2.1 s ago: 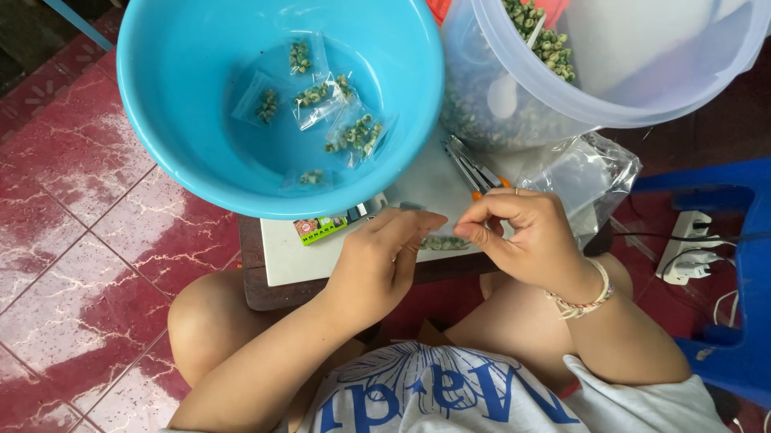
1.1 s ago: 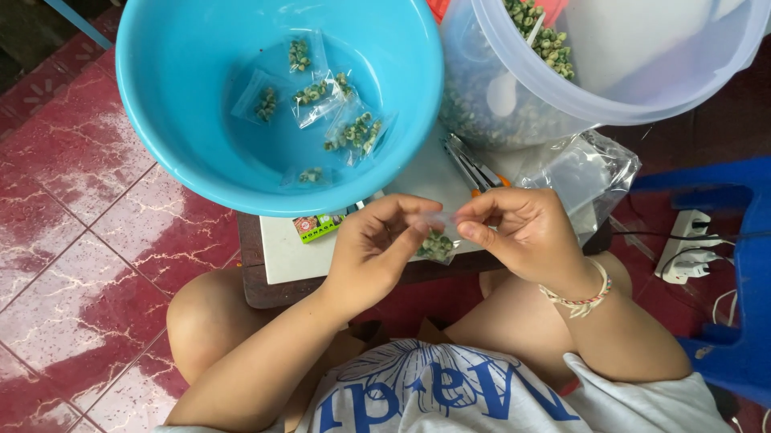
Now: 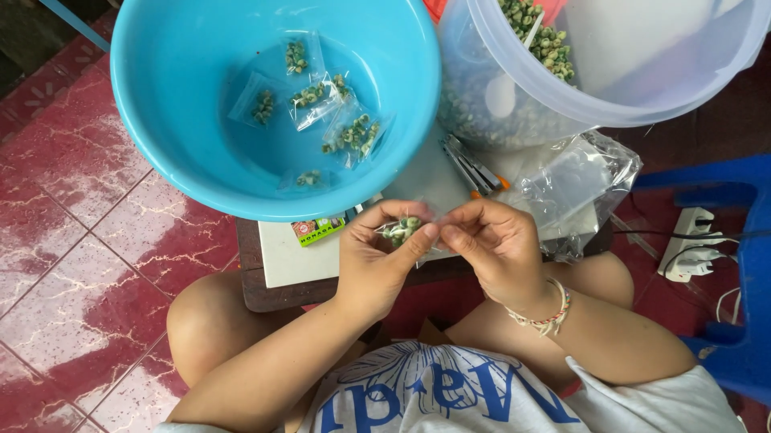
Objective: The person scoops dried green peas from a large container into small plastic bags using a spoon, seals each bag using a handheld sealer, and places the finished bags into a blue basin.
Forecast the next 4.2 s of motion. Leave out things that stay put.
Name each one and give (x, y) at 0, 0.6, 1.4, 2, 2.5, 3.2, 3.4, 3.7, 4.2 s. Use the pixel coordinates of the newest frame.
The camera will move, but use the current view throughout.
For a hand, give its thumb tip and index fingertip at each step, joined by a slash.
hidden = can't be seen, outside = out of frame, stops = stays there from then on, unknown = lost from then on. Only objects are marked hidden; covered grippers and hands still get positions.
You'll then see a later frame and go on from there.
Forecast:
small clear plastic bag for peas: (406, 230) (401, 235) (403, 239) (399, 239) (414, 252) (421, 256) (421, 256) (425, 260) (413, 247)
metal stapler with orange tips: (471, 167) (470, 172) (490, 238) (484, 229) (475, 233) (454, 243) (448, 243) (449, 248) (483, 221)
left hand: (438, 224)/(428, 207) (431, 226)/(421, 212) (437, 238)/(423, 215) (428, 233)/(414, 213) (441, 250)/(427, 223) (446, 259)/(429, 224) (446, 260)/(428, 223) (452, 269)/(434, 227) (438, 257)/(430, 229)
right hand: (443, 226)/(443, 220) (476, 217)/(494, 172) (501, 192)/(482, 173) (481, 187)/(448, 186) (506, 202)/(449, 230) (459, 217)/(454, 242) (452, 222)/(456, 243) (456, 222)/(467, 248) (525, 191)/(469, 224)

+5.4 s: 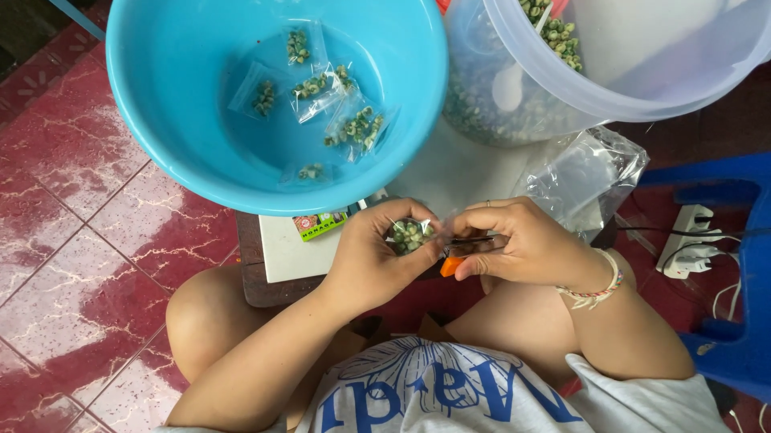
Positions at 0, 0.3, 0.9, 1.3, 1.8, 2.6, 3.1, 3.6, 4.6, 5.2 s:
small clear plastic bag for peas: (410, 235) (416, 224) (419, 218) (418, 187) (429, 198) (470, 175) (288, 128) stops
metal stapler with orange tips: (470, 249) (470, 240) (474, 232) (478, 207) (471, 220) stops
left hand: (443, 239)/(442, 230) (462, 263)/(442, 225) (453, 239)/(438, 228) (414, 196)/(436, 205) (421, 207)/(432, 207) (442, 231)/(446, 228) (441, 248)/(440, 241) (428, 235)/(429, 225) (428, 237)/(438, 227) (430, 240)/(440, 232)
right hand: (455, 272)/(445, 237) (451, 261)/(451, 228) (446, 245)/(455, 221) (449, 218)/(455, 179) (488, 218)/(453, 175) (498, 202)/(506, 182) (436, 146)/(434, 73) (684, 135)/(690, 124) (547, 203)/(541, 192) (520, 221)/(524, 191)

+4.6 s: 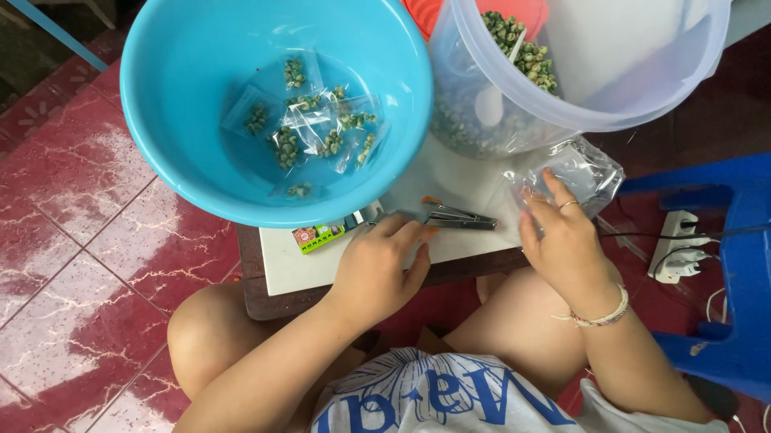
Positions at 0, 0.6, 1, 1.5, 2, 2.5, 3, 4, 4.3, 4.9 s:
small clear plastic bag for peas: hidden hidden hidden (526, 200) (503, 231) (439, 252) (442, 242) (439, 252) (437, 260) (440, 253)
left hand: (420, 246)/(428, 236) (422, 249)/(430, 240) (423, 247)/(428, 241) (427, 246)/(432, 240) (440, 257)/(433, 226) (435, 245)/(434, 240) (446, 258)/(444, 252) (439, 256)/(426, 230) (442, 255)/(434, 238) (435, 240)/(423, 239)
right hand: (530, 210)/(524, 200) (507, 229)/(510, 200) (519, 229)/(515, 200) (526, 216)/(524, 211) (518, 223)/(514, 224) (449, 278)/(434, 224) (462, 230)/(457, 220) (453, 245)/(452, 243) (448, 252)/(444, 244) (478, 242)/(472, 234)

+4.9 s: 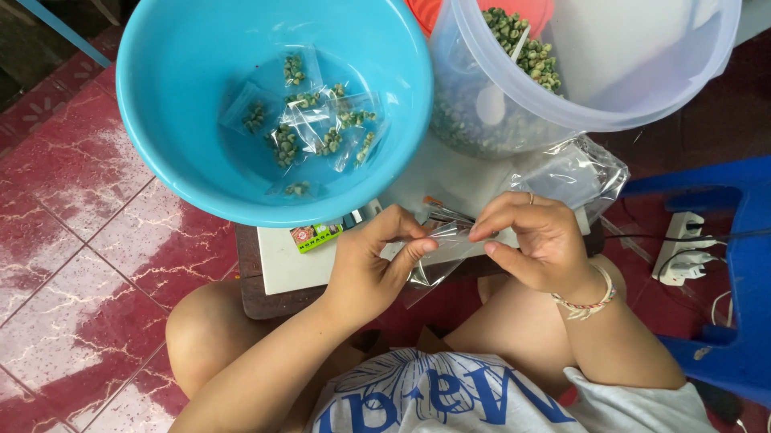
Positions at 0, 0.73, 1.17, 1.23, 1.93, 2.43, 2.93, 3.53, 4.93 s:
small clear plastic bag for peas: (441, 253) (445, 266) (438, 259) (439, 257) (450, 261) (447, 261) (448, 259) (447, 260) (456, 251)
white plastic spoon: (508, 67) (508, 67) (508, 67) (508, 67) (512, 65) (513, 62) (520, 31) (513, 86) (607, 43)
left hand: (436, 240)/(424, 239) (459, 259)/(451, 244) (441, 244)/(437, 239) (437, 246)/(434, 242) (441, 255)/(437, 247) (441, 255)/(437, 248) (440, 254)/(436, 245) (439, 253)/(435, 245) (460, 246)/(452, 230)
right hand: (480, 242)/(475, 234) (454, 254)/(448, 255) (477, 274)/(473, 259) (510, 268)/(502, 238) (544, 78)/(515, 60) (531, 62)/(533, 59) (534, 34)/(529, 28) (537, 78)/(520, 79) (657, 24)/(647, 13)

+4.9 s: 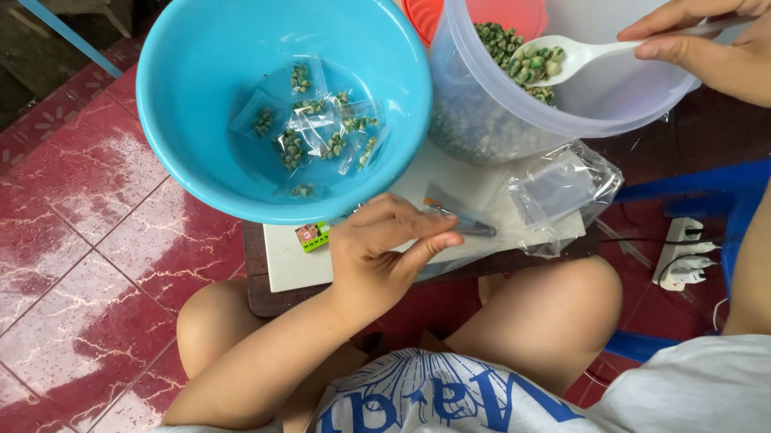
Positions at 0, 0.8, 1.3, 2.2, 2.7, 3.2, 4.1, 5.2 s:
small clear plastic bag for peas: (454, 245) (453, 229) (450, 249) (444, 236) (442, 223) (454, 221) (453, 202) (420, 226)
white plastic spoon: (596, 52) (576, 169) (542, 199) (516, 192) (537, 169) (492, 195) (460, 230) (497, 188)
left hand: (458, 241)/(450, 225) (454, 223)/(445, 201) (460, 234)/(452, 216) (453, 220)/(445, 206) (450, 215)/(441, 201) (452, 223)/(443, 208) (451, 236)/(441, 212) (451, 223)/(455, 213)
right hand: (643, 34)/(634, 24) (641, 150)/(605, 143) (587, 188)/(558, 175) (559, 169)/(528, 181) (602, 169)/(571, 162) (546, 186)/(514, 185) (478, 217)/(480, 210) (511, 189)/(505, 176)

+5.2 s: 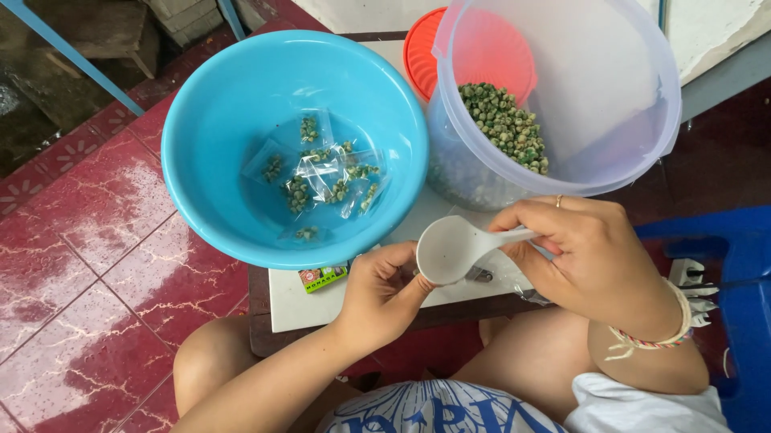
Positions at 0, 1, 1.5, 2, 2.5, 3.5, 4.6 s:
small clear plastic bag for peas: (416, 274) (442, 245) (440, 243) (439, 239) (441, 246) (438, 244) (434, 246)
white plastic spoon: (488, 241) (520, 166) (536, 143) (587, 93) (542, 162) (519, 191) (543, 172)
left hand: (445, 272)/(449, 262) (447, 271)/(441, 230) (444, 267)/(441, 224) (441, 264)/(436, 217) (444, 270)/(443, 224) (445, 270)/(444, 226) (433, 264)/(438, 241)
right hand: (501, 242)/(495, 230) (552, 151)/(539, 153) (575, 133)/(552, 128) (633, 81)/(616, 79) (590, 140)/(568, 139) (565, 183)/(540, 164) (576, 143)/(566, 125)

